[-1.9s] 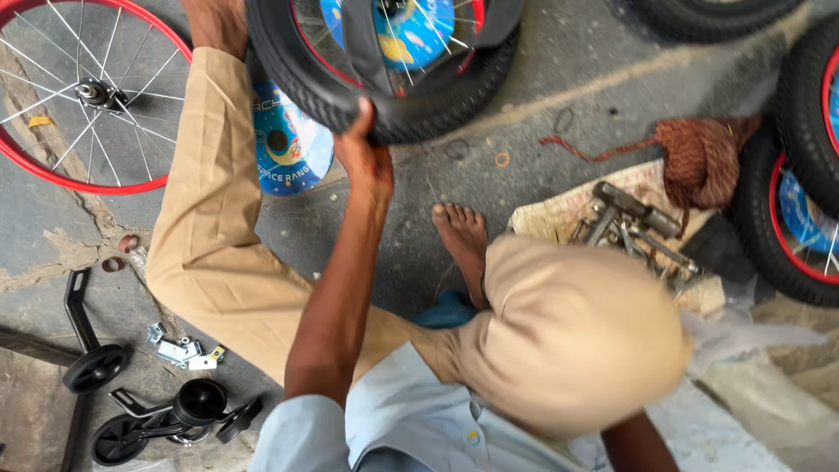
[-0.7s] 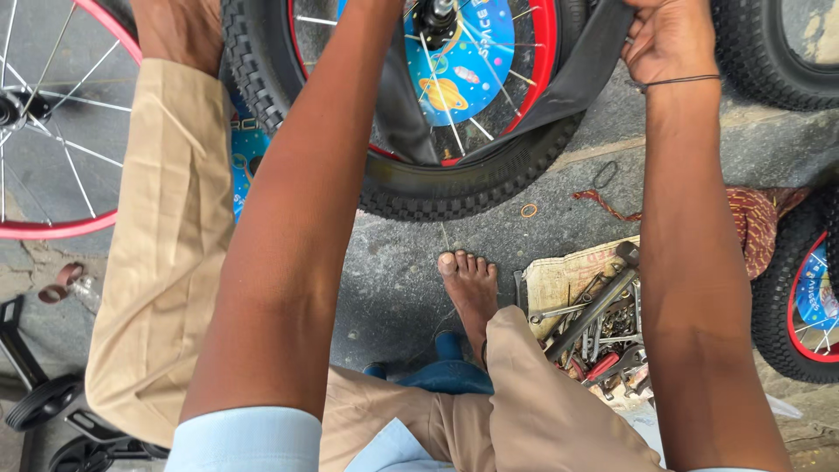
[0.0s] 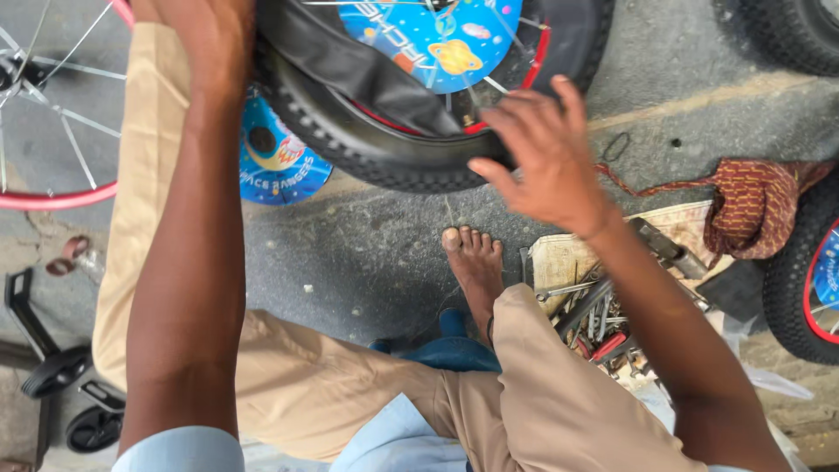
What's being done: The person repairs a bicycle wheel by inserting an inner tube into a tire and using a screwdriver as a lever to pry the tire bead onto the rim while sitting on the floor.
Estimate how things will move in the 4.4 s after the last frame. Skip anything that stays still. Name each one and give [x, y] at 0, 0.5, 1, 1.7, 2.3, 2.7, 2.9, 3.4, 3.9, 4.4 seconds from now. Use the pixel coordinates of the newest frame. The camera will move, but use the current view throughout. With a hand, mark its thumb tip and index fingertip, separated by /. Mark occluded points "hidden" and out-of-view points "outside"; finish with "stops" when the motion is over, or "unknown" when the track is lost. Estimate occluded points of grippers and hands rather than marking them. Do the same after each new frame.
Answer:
red-rimmed wheel with black tire and blue disc: hidden [425, 50] [425, 69] [417, 62] [434, 69] [415, 72] [417, 68] stops
black rubber inner tube: [387, 94] [428, 153] [392, 146] [382, 155] [336, 111] [523, 109] [481, 146] [456, 168] [504, 112] [531, 103]
right hand: [477, 158]/[493, 111] [488, 184]/[483, 149] [418, 184]/[411, 160] [403, 192]/[406, 169] [408, 202]/[411, 185] [447, 202]/[434, 167] [497, 191]/[472, 157] [489, 180]/[467, 157] [482, 196]/[469, 177] [459, 148]/[448, 138]

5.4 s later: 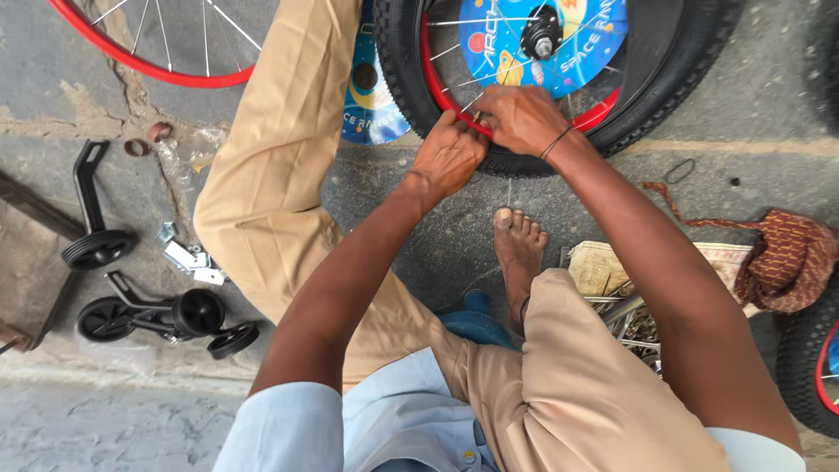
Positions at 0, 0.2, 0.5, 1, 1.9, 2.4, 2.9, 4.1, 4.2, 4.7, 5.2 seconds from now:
black rubber inner tube: [645, 59] [651, 53] [650, 45] [652, 34] [649, 32] [650, 35] [647, 29] [655, 36] [644, 35] [653, 47] [654, 52]
left hand: [468, 151]/[471, 143] [468, 152]/[468, 149] [468, 152]/[474, 140] [482, 158]/[487, 148] [474, 169]/[488, 144] [475, 169]/[487, 149] [477, 167]/[488, 147] [474, 178]/[489, 146] [473, 175]/[488, 144] [475, 175]/[487, 149] [412, 94]/[378, 48]
right hand: [485, 120]/[477, 112] [485, 120]/[479, 112] [480, 122]/[485, 109] [486, 96]/[485, 116] [496, 75]/[477, 107] [482, 82]/[470, 121] [499, 78]/[472, 117] [487, 88]/[472, 120] [509, 75]/[481, 111] [558, 65]/[513, 97] [751, 200]/[767, 196]

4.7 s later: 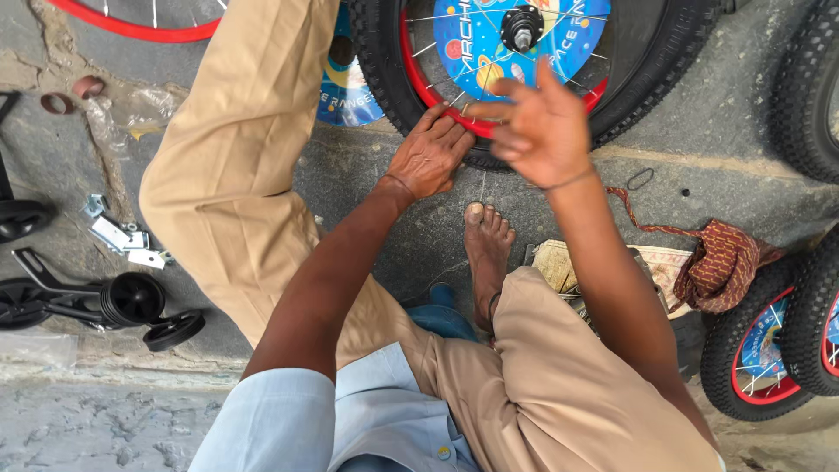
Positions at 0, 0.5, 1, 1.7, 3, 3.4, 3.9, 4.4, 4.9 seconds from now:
red-rimmed wheel with black tire and blue disc: [524, 29] [542, 21] [525, 23] [528, 16] [533, 19] [532, 21] [534, 22] [532, 16] [535, 39]
black rubber inner tube: [632, 52] [649, 57] [634, 38] [625, 25] [628, 33] [631, 36] [629, 34] [632, 33] [432, 30]
small black valve cap: [684, 191] [684, 191] [604, 155] [475, 97] [481, 106] hidden hidden hidden hidden
left hand: [451, 166]/[466, 140] [408, 77]/[376, 21] [442, 74]/[411, 30] [436, 81]/[407, 34] [443, 76]/[409, 23] [443, 76]/[410, 25] [443, 77]/[412, 30] [412, 59]/[409, 66] [469, 137]/[504, 93]
right hand: [551, 60]/[503, 89] [689, 201]/[702, 198] [646, 160]/[653, 155] [477, 90]/[473, 97] [481, 95]/[484, 62] [473, 93]/[485, 46] [476, 90]/[487, 45] [511, 84]/[521, 75] [492, 159]/[512, 139]

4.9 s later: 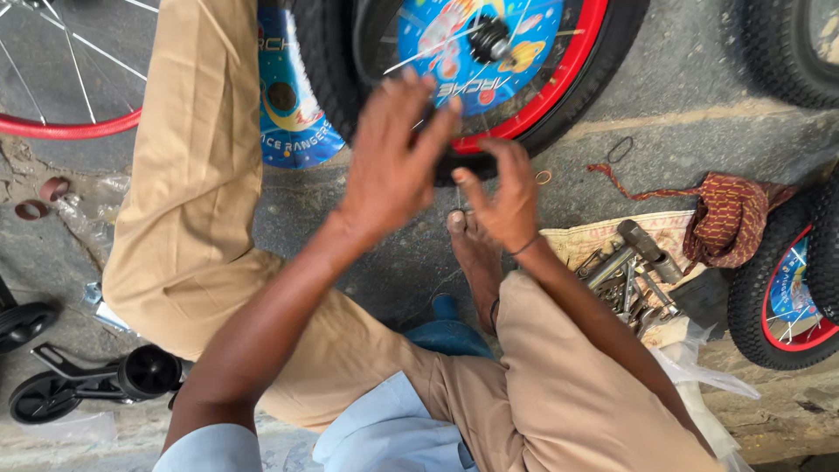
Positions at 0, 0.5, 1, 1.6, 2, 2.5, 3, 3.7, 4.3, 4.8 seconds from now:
red-rimmed wheel with black tire and blue disc: [478, 39] [460, 50] [445, 53] [461, 48] [450, 64] [451, 58] [451, 56] [434, 49] [439, 58] [443, 58]
black rubber inner tube: [371, 52] [359, 52] [357, 54] [380, 52] [357, 66] [363, 71] [437, 132] [355, 59] [354, 63] [353, 72]
left hand: [430, 153]/[452, 106] [383, 157]/[404, 111] [384, 172]/[403, 143] [412, 146]/[443, 122] [388, 150]/[401, 140] [392, 188]/[402, 138] [391, 149]/[429, 114] [392, 182]/[414, 145] [391, 179]/[405, 160] [398, 149]/[426, 117]
right hand: [463, 166]/[481, 141] [408, 179]/[422, 141] [424, 179]/[426, 168] [454, 162]/[460, 145] [446, 180]/[460, 140] [444, 196]/[455, 141] [457, 141]/[462, 138] [423, 194]/[433, 145] [425, 188]/[428, 176] [455, 163]/[455, 138]

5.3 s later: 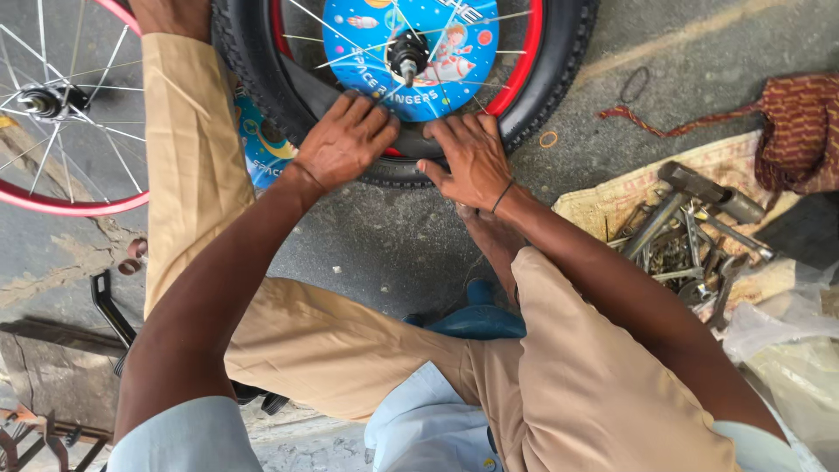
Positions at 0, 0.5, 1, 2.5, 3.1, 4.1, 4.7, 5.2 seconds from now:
red-rimmed wheel with black tire and blue disc: [406, 55] [417, 50] [401, 53] [413, 57] [414, 35] [405, 47] [404, 40] [442, 29]
flat metal screwdriver lever: [546, 214] [546, 214] [546, 214] [546, 214] [546, 214] [546, 214] [546, 214] [564, 207]
left hand: [379, 138]/[392, 114] [402, 162]/[395, 110] [372, 183]/[386, 149] [398, 190]/[404, 165] [421, 203]/[430, 153] [391, 197]/[395, 162] [402, 186]/[409, 156] [447, 81]/[426, 55]
right hand: [423, 162]/[430, 135] [429, 139]/[419, 133] [428, 193]/[414, 144] [486, 161]/[469, 138] [435, 153]/[443, 132] [432, 184]/[427, 161] [556, 181]/[567, 163] [599, 220]/[601, 216]

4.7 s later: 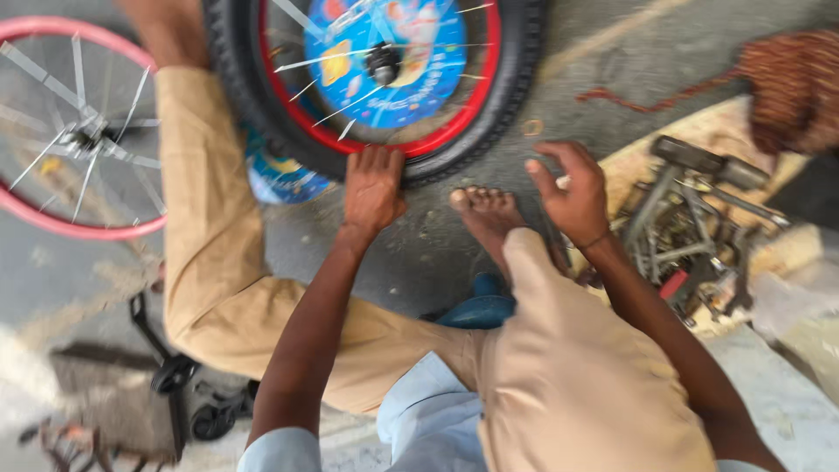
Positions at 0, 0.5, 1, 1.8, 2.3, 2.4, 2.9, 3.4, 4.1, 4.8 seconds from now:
red-rimmed wheel with black tire and blue disc: [380, 60] [399, 39] [462, 64] [370, 20] [401, 40] [399, 31] [398, 34] [397, 38] [397, 33] [392, 41]
flat metal screwdriver lever: [556, 240] [567, 207] [604, 180] [729, 89] [274, 169] [265, 133] [301, 120] [302, 124] [284, 117] [277, 130]
left hand: [395, 192]/[397, 163] [417, 87]/[396, 67] [193, 81]/[133, 46] [315, 153]/[296, 138] [280, 125]/[275, 121] [277, 123]/[276, 119] [280, 119]/[280, 121] [278, 120]/[280, 125] [275, 121]/[277, 125] [271, 122]/[274, 124]
right hand: [533, 168]/[541, 151] [589, 207]/[591, 203] [613, 146]/[614, 143] [753, 124]/[769, 101] [316, 145]/[296, 132] [319, 124]/[304, 116] [327, 124]/[328, 112] [322, 126]/[327, 114] [316, 121]/[328, 115] [312, 135]/[314, 121]

